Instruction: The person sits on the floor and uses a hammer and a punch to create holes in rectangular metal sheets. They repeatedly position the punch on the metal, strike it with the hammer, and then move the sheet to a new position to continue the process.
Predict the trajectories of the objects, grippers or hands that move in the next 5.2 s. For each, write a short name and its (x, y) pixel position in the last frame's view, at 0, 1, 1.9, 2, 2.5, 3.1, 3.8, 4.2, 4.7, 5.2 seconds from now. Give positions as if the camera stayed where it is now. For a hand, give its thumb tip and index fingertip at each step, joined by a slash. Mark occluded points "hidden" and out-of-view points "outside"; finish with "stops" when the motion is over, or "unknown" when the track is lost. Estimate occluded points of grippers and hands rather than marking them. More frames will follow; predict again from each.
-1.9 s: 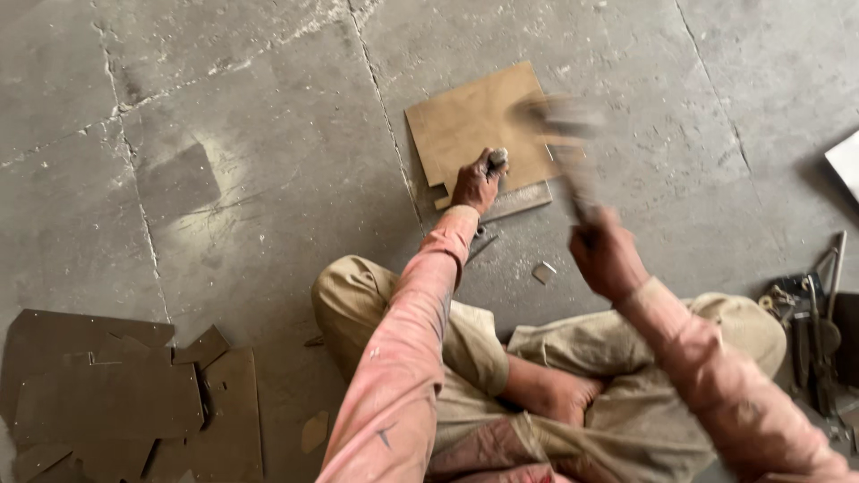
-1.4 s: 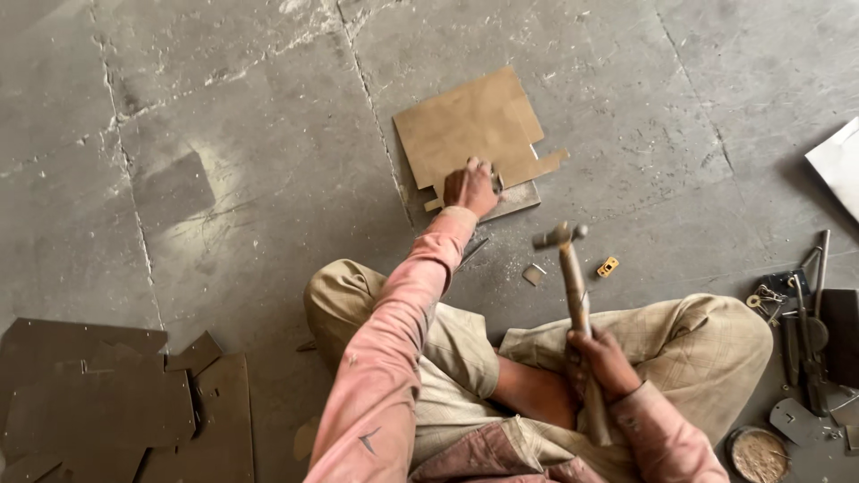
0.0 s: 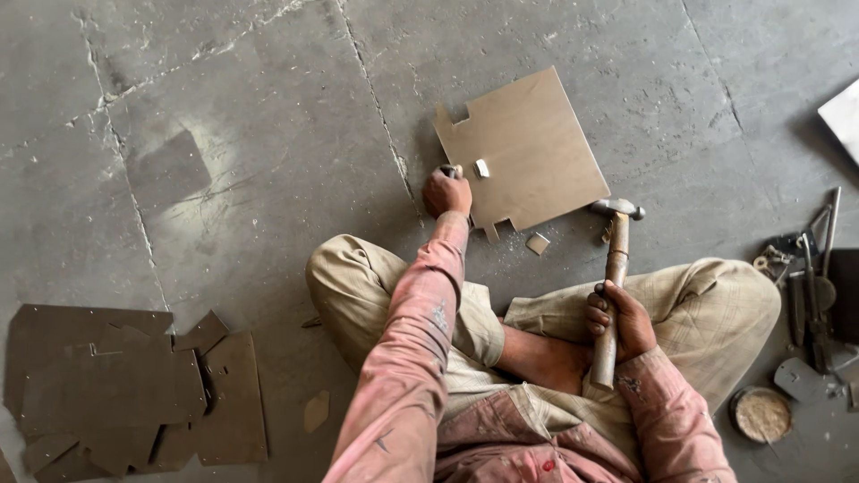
ball-peen hammer with wooden handle: (616, 268) (595, 206) (548, 176) (578, 159) (558, 166) (546, 188) (560, 161) (549, 178) (541, 179) (539, 180)
flat steel chisel: (454, 172) (466, 176) (474, 183) (467, 180) (468, 178) (471, 183) stops
left hand: (460, 170)/(455, 177) (458, 179)/(455, 175) (464, 173)/(461, 177) (462, 180)/(461, 184) (456, 179)/(455, 183) (459, 181)/(457, 187) (466, 184)/(457, 191) (468, 185)/(459, 198) (467, 177)/(459, 189) (470, 176)/(464, 192)
right hand: (612, 286)/(603, 294) (583, 262)/(589, 262) (562, 215)/(579, 207) (568, 213)/(584, 206) (569, 216)/(586, 206) (567, 219)/(581, 210) (571, 202)/(586, 190) (566, 213)/(583, 202) (560, 208)/(575, 198) (557, 207)/(573, 198)

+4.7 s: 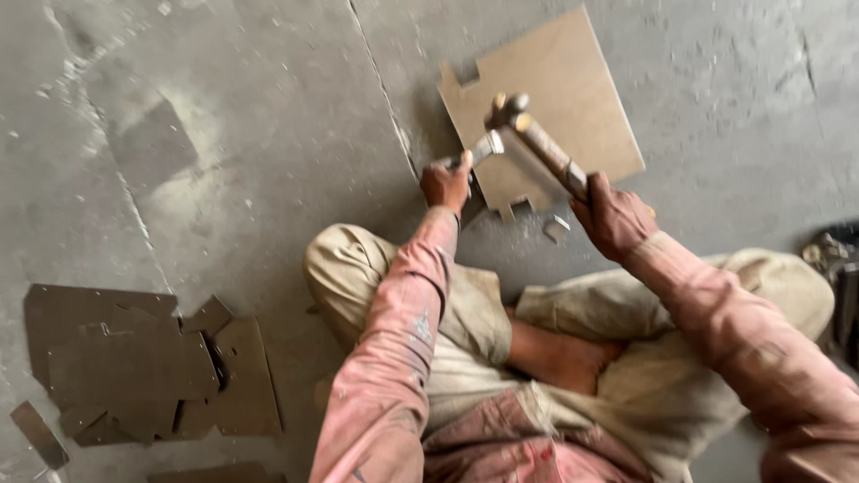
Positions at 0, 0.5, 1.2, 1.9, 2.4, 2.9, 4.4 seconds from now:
ball-peen hammer with wooden handle: (552, 157) (548, 160) (548, 178) (424, 217) (401, 253) (537, 404) (489, 409)
notched brown metal sheet: (545, 113) (545, 113) (545, 113) (538, 123) (531, 137) (528, 127) (448, 88)
flat steel chisel: (475, 154) (478, 155) (476, 140) (395, 205) stops
left hand: (467, 147)/(459, 159) (471, 146)/(464, 162) (470, 145)/(464, 157) (494, 194)/(454, 122) (494, 198)/(453, 128) (546, 223)/(548, 172) (466, 149)/(468, 150)
right hand: (570, 196)/(589, 184) (567, 193)/(586, 182) (567, 199)/(587, 189) (554, 207)/(574, 198) (546, 219)/(567, 213) (573, 361)/(572, 351) (584, 194)/(570, 163)

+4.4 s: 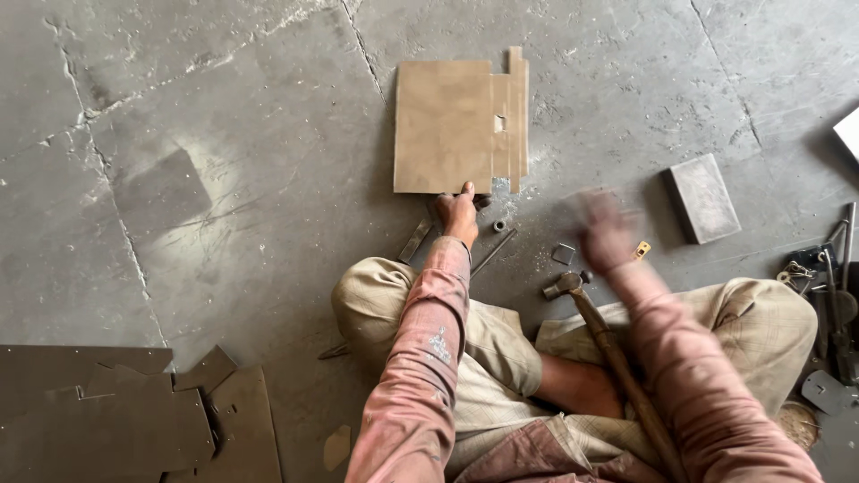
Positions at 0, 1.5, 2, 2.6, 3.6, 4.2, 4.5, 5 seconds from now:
ball-peen hammer with wooden handle: (607, 342) (607, 342) (669, 364) (666, 355) (748, 191) (712, 302) (693, 330) (715, 325)
notched brown metal sheet: (459, 126) (485, 126) (485, 126) (485, 126) (485, 126) (485, 126) (481, 116) (500, 121)
thin steel punch: (493, 251) (509, 233) (502, 157) (524, 160) (536, 180) (526, 168) (436, 179) (465, 180)
left hand: (472, 183)/(473, 185) (500, 235)/(483, 221) (522, 164)/(517, 162) (533, 170)/(532, 159) (538, 178)/(539, 169) (520, 168)/(523, 163) (464, 174)/(469, 191) (489, 184)/(492, 194)
right hand: (585, 215)/(571, 187) (528, 237)/(530, 206) (599, 368)/(615, 329) (603, 352)/(602, 360) (685, 257)/(683, 254) (626, 317)/(632, 312) (606, 333)/(608, 335) (603, 328)/(602, 332)

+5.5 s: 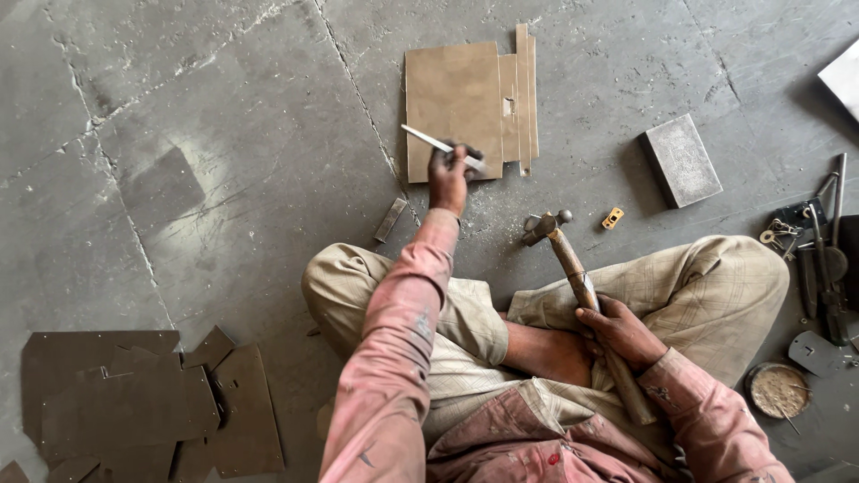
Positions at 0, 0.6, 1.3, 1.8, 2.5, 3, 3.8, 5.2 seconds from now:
ball-peen hammer with wooden handle: (582, 288) (627, 222) (777, 228) (602, 286) (582, 283) (583, 289) (587, 201) (571, 296)
thin steel punch: (438, 145) (483, 142) (504, 160) (434, 167) (443, 173) (469, 140) (498, 158) (456, 151)
left hand: (461, 148)/(467, 148) (497, 156)/(496, 149) (505, 165)/(508, 152) (447, 167)/(448, 180) (464, 175)/(472, 186) (487, 150)/(485, 145) (498, 162)/(504, 156) (483, 156)/(474, 173)
right hand: (579, 311)/(581, 316) (621, 299)/(623, 288) (618, 239)/(632, 222) (594, 320)/(594, 313) (577, 317)/(576, 312) (578, 323)/(578, 317) (612, 246)/(622, 226) (573, 330)/(570, 312)

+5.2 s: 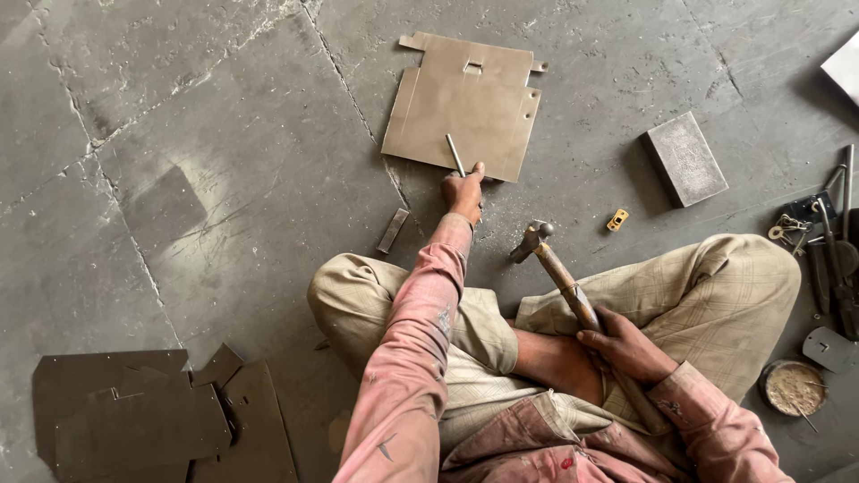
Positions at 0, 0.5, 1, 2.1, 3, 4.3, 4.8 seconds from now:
ball-peen hammer with wooden handle: (577, 301) (580, 297) (790, 279) (593, 294) (585, 292) (589, 177) (596, 235)
notched brown metal sheet: (464, 107) (462, 111) (462, 111) (460, 113) (540, 100) stops
thin steel punch: (456, 157) (473, 138) (490, 148) (361, 155) (477, 155) (510, 164) (457, 136)
left hand: (483, 161)/(475, 179) (491, 146)/(492, 143) (504, 162)/(504, 154) (384, 154)/(398, 167) (492, 177)/(490, 184) (512, 162)/(515, 147) (477, 149)/(482, 151)
right hand: (581, 335)/(576, 317) (579, 335)/(577, 323) (728, 284)/(737, 273) (598, 337)/(596, 332) (589, 332)/(584, 313) (635, 249)/(646, 234) (608, 293)/(616, 284)

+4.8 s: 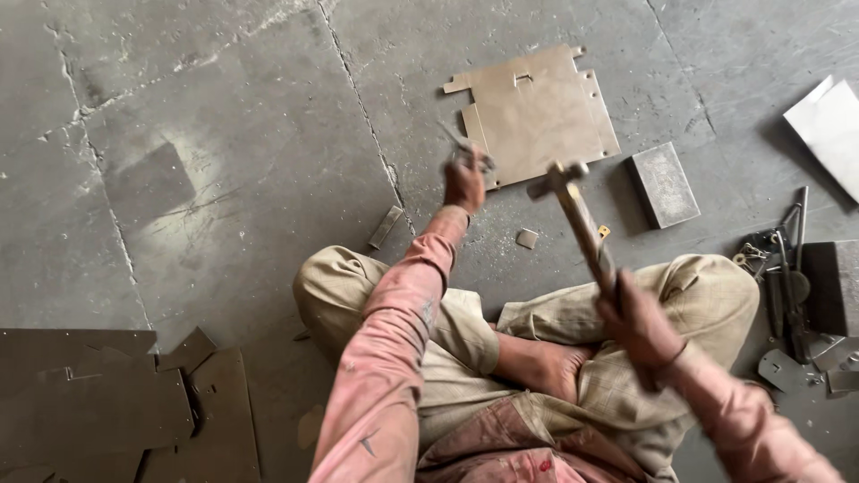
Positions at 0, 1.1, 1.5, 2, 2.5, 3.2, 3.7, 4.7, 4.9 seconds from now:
ball-peen hammer with wooden handle: (592, 246) (553, 328) (553, 328) (553, 328) (553, 328) (553, 328) (565, 332) (764, 276) hidden
notched brown metal sheet: (537, 115) (507, 115) (509, 115) (506, 114) (516, 121) (518, 129) stops
thin steel punch: (459, 142) (398, 143) (447, 161) (443, 175) (451, 174) (455, 150) (486, 152) (509, 181) (512, 176)
left hand: (478, 156)/(481, 159) (425, 154)/(434, 168) (467, 177)/(461, 194) (463, 184)/(461, 204) (463, 189)/(459, 200) (477, 157)/(479, 158) (501, 169)/(500, 158) (506, 174)/(510, 167) (510, 176)/(522, 168)
right hand: (598, 302)/(605, 294) (551, 172)/(547, 179) (550, 174)/(544, 181) (580, 155)/(579, 160) (590, 169)/(592, 172) (574, 262)/(576, 269) (573, 361)/(570, 361) (669, 283)/(671, 276) (623, 283)/(628, 269)

